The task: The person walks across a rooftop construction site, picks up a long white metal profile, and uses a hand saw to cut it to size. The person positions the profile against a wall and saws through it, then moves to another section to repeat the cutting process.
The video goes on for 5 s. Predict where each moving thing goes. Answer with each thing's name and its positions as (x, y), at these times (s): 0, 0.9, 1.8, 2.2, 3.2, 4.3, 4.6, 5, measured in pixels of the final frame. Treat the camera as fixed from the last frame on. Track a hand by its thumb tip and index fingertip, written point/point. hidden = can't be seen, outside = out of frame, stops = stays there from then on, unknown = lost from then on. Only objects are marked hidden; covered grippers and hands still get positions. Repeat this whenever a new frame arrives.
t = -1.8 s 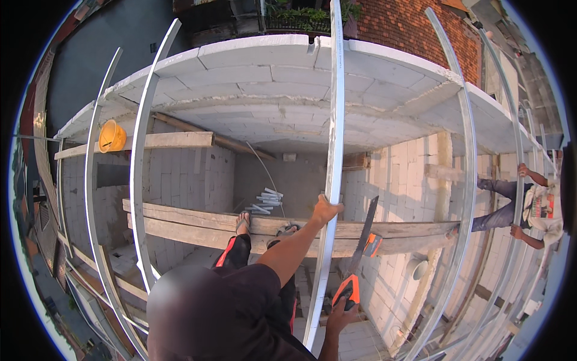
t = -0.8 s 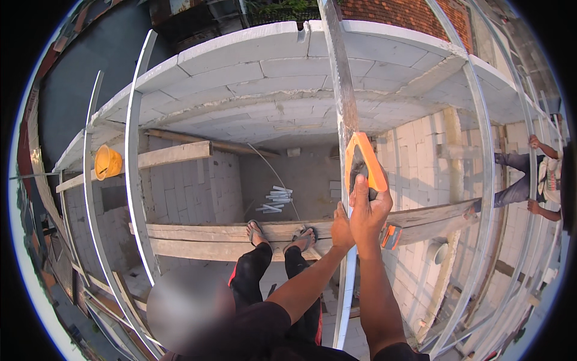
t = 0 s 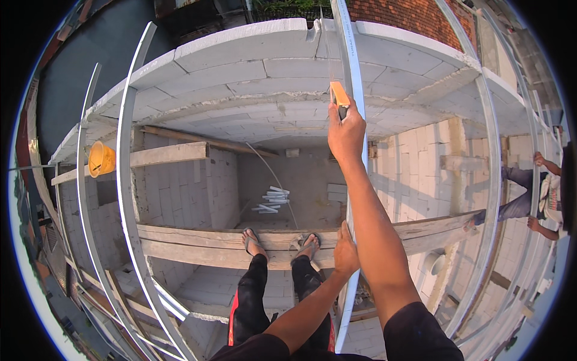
hand saw with orange handle: (334, 74) (351, 62) (320, 58) (348, 73) (407, 237) (377, 247) (375, 245) (369, 241)
long white metal profile: (363, 158) (358, 184) (363, 165) (352, 191) (318, 185) (307, 182) (303, 187) (308, 186)
left hand: (364, 243)/(343, 222) (369, 243)/(342, 222) (369, 250)/(362, 236) (366, 245)/(346, 226) (331, 234)/(316, 224) (318, 234)/(308, 228) stops
right hand: (337, 108)/(345, 97) (359, 107)/(365, 95) (324, 87)/(331, 80) (361, 120)/(357, 134) (389, 305)/(386, 309) (366, 304)/(372, 294) (366, 303)/(370, 294) (363, 300)/(367, 289)

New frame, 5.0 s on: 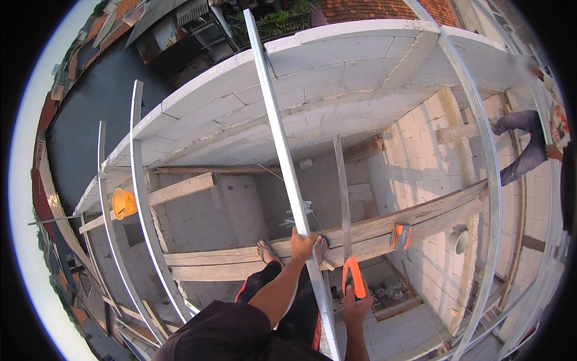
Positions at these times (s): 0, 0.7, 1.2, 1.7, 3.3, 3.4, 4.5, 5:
hand saw with orange handle: (347, 230) (345, 223) (342, 219) (345, 224) (269, 86) (267, 87) (272, 82) (269, 77)
left hand: (312, 233)/(304, 228) (313, 232)/(302, 227) (315, 232)/(305, 225) (317, 237)/(308, 231) (306, 241)/(297, 236) (306, 241)/(297, 236) (308, 240)/(299, 236) (306, 245)/(299, 236)
right hand: (350, 287)/(354, 276) (351, 284)/(358, 271) (348, 276)/(352, 266) (350, 279)/(352, 274) (279, 104)/(284, 97) (277, 104)/(282, 97) (281, 105)/(285, 97) (281, 99)/(283, 99)

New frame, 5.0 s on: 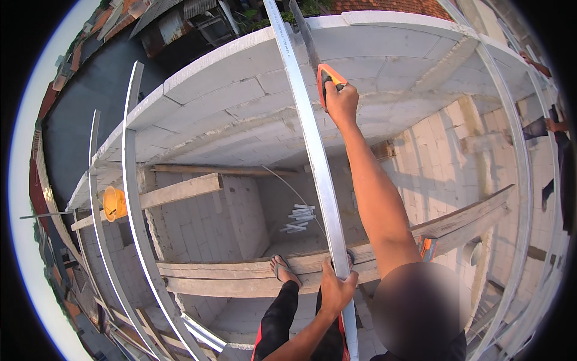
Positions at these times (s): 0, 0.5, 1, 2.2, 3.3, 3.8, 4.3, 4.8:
hand saw with orange handle: (313, 54) (311, 45) (312, 65) (312, 62) (319, 68) (311, 60) (317, 58) (315, 67)
long white metal profile: (327, 199) (328, 199) (329, 202) (323, 212) stops
right hand: (327, 83)/(326, 84) (323, 86)/(326, 77) (322, 91)/(325, 82) (326, 88)/(328, 92) (336, 92)/(335, 100) (328, 95)/(328, 103) (325, 98)/(328, 86) (335, 97)/(335, 107)

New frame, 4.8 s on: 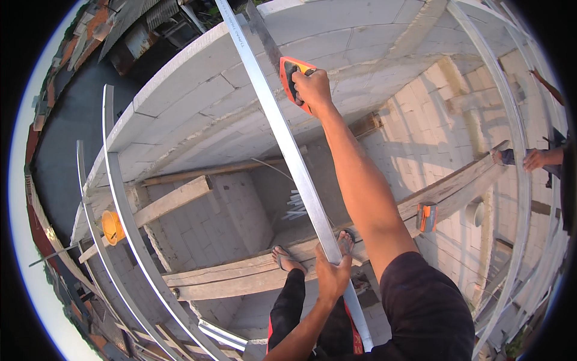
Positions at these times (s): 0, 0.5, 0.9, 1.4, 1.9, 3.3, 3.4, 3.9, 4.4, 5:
hand saw with orange handle: (273, 52) (273, 43) (273, 39) (278, 53) (264, 44) (275, 51) (277, 39) (278, 55) (268, 51) (277, 53)
long white metal profile: (309, 195) (306, 198) (305, 200) (310, 199) (303, 197) (310, 194) (309, 194) (308, 196) (297, 200) (302, 199)
right hand: (299, 78)/(301, 88) (294, 79)/(296, 87) (289, 73)/(293, 78) (296, 73)/(299, 81) (287, 70)/(287, 77) (297, 76)/(299, 85) (297, 76)/(299, 84) (296, 87)/(296, 75) (289, 82)/(289, 68) (295, 80)/(297, 86)

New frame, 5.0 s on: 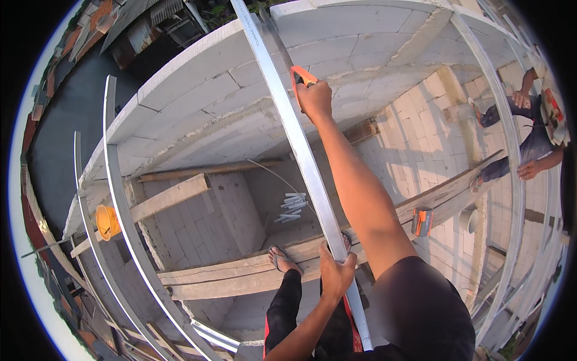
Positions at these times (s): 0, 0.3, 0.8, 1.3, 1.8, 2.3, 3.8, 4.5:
hand saw with orange handle: (285, 56) (283, 59) (308, 69) (404, 234) (427, 246) (420, 243) (269, 309) (286, 314)
long white metal profile: (318, 194) (316, 194) (313, 191) (360, 246) (365, 232) (342, 240) outside outside
left hand: (351, 251)/(336, 243) (350, 254)/(337, 243) (349, 249)/(336, 243) (350, 245)/(334, 240) (353, 231)/(337, 227) (356, 228)/(321, 220) (254, 335)/(254, 330) (240, 324)/(241, 321)
right hand: (301, 84)/(303, 89) (300, 96)/(302, 94) (334, 119)/(333, 120) (411, 295)/(410, 293) (425, 307)/(424, 309) (424, 307)/(424, 309) (332, 353)/(326, 327) (334, 351)/(331, 325)

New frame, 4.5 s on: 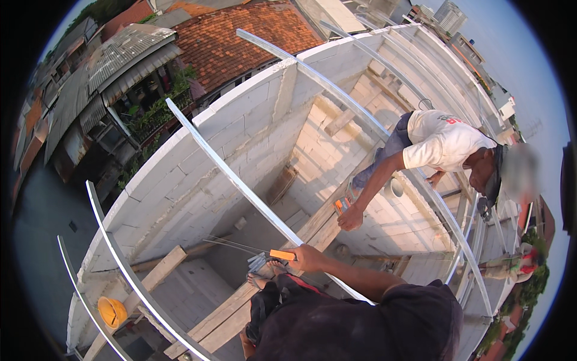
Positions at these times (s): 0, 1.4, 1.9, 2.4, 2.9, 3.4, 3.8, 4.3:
hand saw with orange handle: (255, 250) (254, 272) (250, 284) (256, 287) (233, 285) (217, 301) (183, 350) (135, 277)
left hand: (250, 325)/(251, 326) (213, 318)/(212, 315) (208, 320)/(205, 313) (206, 320)/(207, 319) (223, 336)/(224, 336) (273, 341)/(278, 340) (278, 344)/(281, 340) outside
right hand: (290, 263)/(281, 251) (280, 295)/(279, 282) (272, 304)/(269, 290) (277, 307)/(275, 294) (267, 292)/(262, 283) (244, 288)/(243, 283) (193, 334)/(188, 328) (158, 279)/(164, 279)

